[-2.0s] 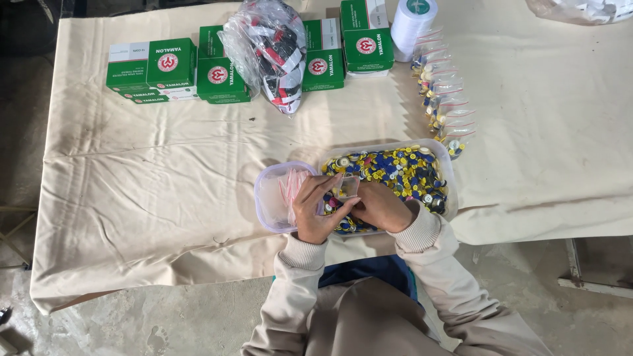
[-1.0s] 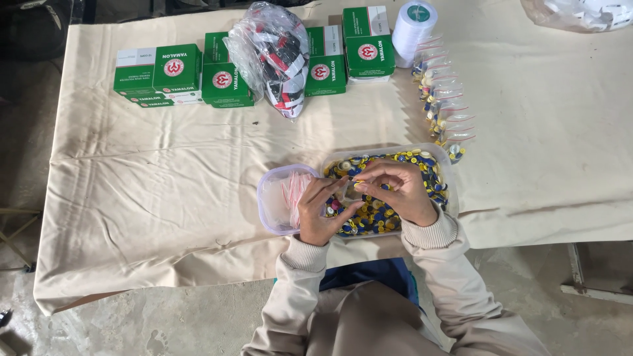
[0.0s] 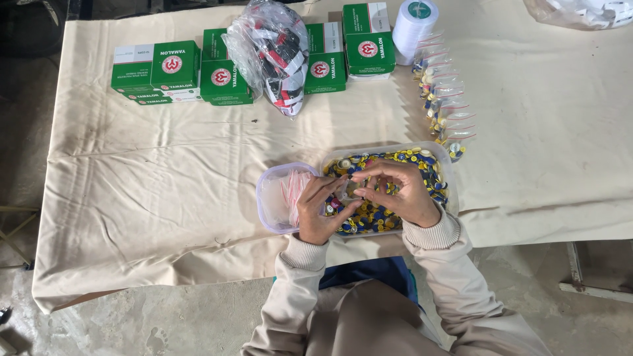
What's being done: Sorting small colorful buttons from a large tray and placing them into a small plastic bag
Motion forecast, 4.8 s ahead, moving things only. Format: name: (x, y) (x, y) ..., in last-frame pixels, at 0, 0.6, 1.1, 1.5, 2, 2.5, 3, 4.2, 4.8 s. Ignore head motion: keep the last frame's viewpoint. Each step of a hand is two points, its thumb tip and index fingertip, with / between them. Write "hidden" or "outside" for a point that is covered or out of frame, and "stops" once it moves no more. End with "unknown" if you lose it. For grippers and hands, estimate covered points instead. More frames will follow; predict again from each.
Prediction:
pink button: hidden hidden hidden hidden hidden (359, 189) (356, 188) (346, 183) (343, 194)
left hand: (359, 198)/(347, 180) (357, 196)/(344, 176) (363, 196)/(342, 167) (360, 198)/(338, 166) (358, 196)/(334, 166) (362, 200)/(340, 166) (359, 197)/(339, 166) (363, 199)/(333, 162) (359, 199)/(330, 166)
right hand: (356, 190)/(353, 177) (360, 183)/(354, 181) (359, 178)/(352, 169) (359, 198)/(357, 188) (359, 193)/(357, 191) (363, 192)/(361, 186) (357, 190)/(353, 179) (350, 181)/(346, 180) (364, 204)/(367, 199)

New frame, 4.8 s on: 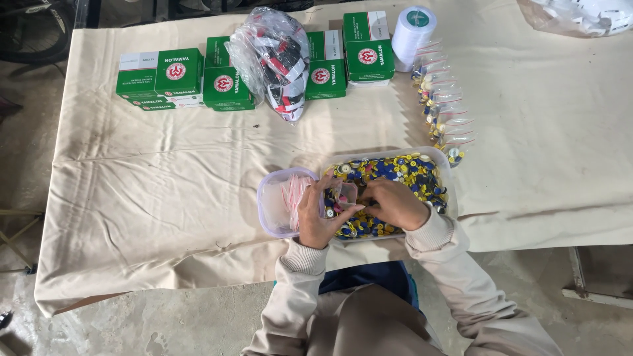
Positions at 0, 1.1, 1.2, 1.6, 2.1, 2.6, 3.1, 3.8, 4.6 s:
yellow button: hidden hidden (366, 198) (365, 185) (355, 190) (351, 187) hidden hidden hidden
right hand: (364, 209)/(367, 205) (360, 207)/(361, 207) (366, 199)/(363, 195) (365, 187)/(361, 181) (358, 192)/(353, 182) (353, 191)/(348, 185) (349, 186)/(344, 184) (376, 195)/(374, 191) (369, 201)/(365, 200)

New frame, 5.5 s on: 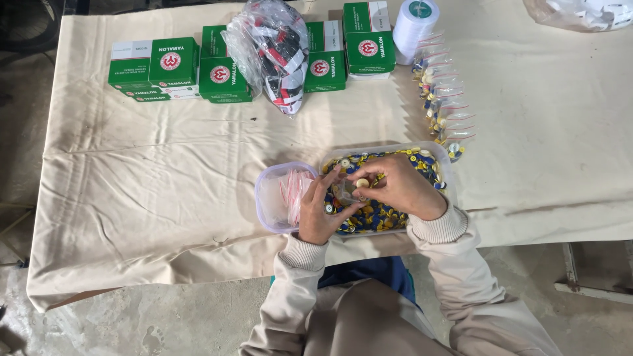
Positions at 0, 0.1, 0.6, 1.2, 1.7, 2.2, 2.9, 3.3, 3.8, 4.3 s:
cream button: (362, 183) (360, 181) (350, 182) (343, 194) (343, 195) (344, 195) hidden hidden hidden hidden
left hand: (361, 201)/(339, 166) (360, 200)/(339, 165) (361, 200)/(338, 164) (362, 200)/(336, 163) (362, 201)/(336, 165) (361, 201)/(336, 165) (360, 201)/(339, 166) (356, 199)/(338, 165) (361, 203)/(344, 175) (373, 205)/(364, 188)
right hand: (354, 190)/(348, 182) (354, 186)/(349, 181) (347, 183)/(342, 181) (375, 180)/(372, 177) (364, 193)/(362, 188) (366, 186)/(364, 183) (349, 190)/(344, 182) (347, 200)/(353, 194) (361, 184)/(357, 184) (363, 187)/(358, 188)

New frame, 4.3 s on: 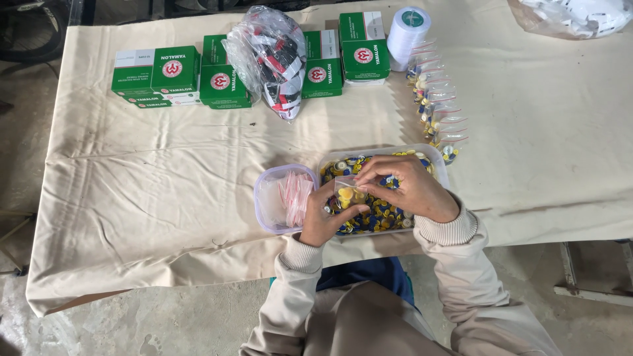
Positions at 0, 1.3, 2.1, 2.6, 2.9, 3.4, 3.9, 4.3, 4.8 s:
small clear zip bag: (349, 193) (363, 184) (347, 191) (347, 192) (349, 193) (348, 196) (347, 196) (356, 195) (372, 196)
dark blue button: hidden hidden hidden hidden (370, 183) (351, 189) hidden hidden hidden
left hand: (370, 204)/(361, 188) (349, 189)/(360, 184) (358, 197)/(338, 170) (360, 199)/(341, 172) (361, 201)/(343, 173) (362, 201)/(345, 176) (361, 202)/(347, 178) (364, 204)/(342, 167) (381, 210)/(371, 182)
right hand: (360, 186)/(355, 188) (367, 175)/(365, 179) (372, 185)/(367, 184) (366, 199)/(367, 197) (376, 186)/(373, 180) (361, 191)/(356, 186) (355, 192)/(353, 190) (370, 190)/(366, 194) (390, 197)/(386, 187)

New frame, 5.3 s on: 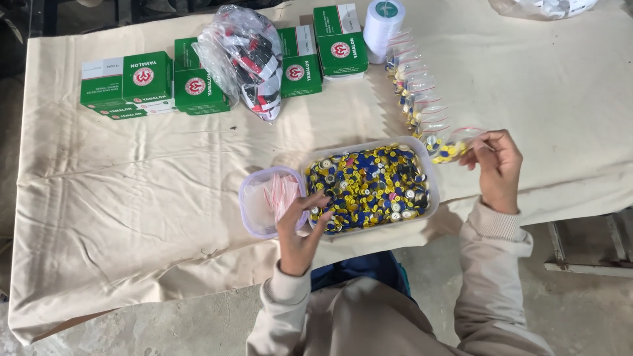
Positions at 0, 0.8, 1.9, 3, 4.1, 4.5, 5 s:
small clear zip bag: (453, 146) (435, 146) stops
small clear zip bag: hidden (262, 219) (312, 226) (349, 222) (357, 199) stops
left hand: (331, 214)/(323, 196) (279, 211)/(270, 208) (337, 240)/(338, 239) (361, 241)/(343, 207) (368, 208)/(350, 179) (367, 209)/(352, 182) (366, 202)/(350, 181)
right hand: (477, 142)/(479, 142) (459, 143)/(463, 140) (338, 239)/(331, 229) (360, 225)/(359, 221) (403, 212)/(404, 210) (380, 189)/(378, 181) (369, 190)/(368, 182)

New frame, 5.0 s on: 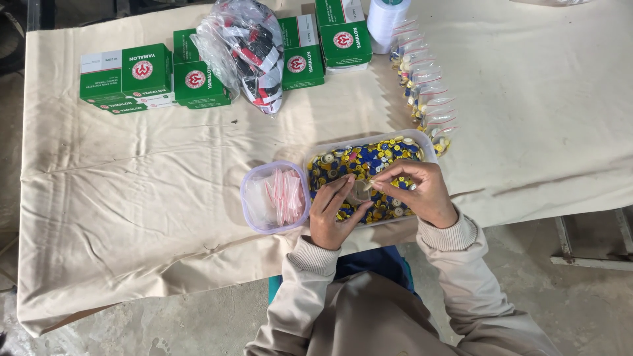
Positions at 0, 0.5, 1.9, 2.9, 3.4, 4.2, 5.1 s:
right hand: (374, 187)/(373, 179) (380, 186)/(377, 176) (398, 214)/(402, 203) (392, 204)/(393, 195) (400, 198)/(398, 194) (393, 192)/(390, 187) (394, 179)/(390, 177)

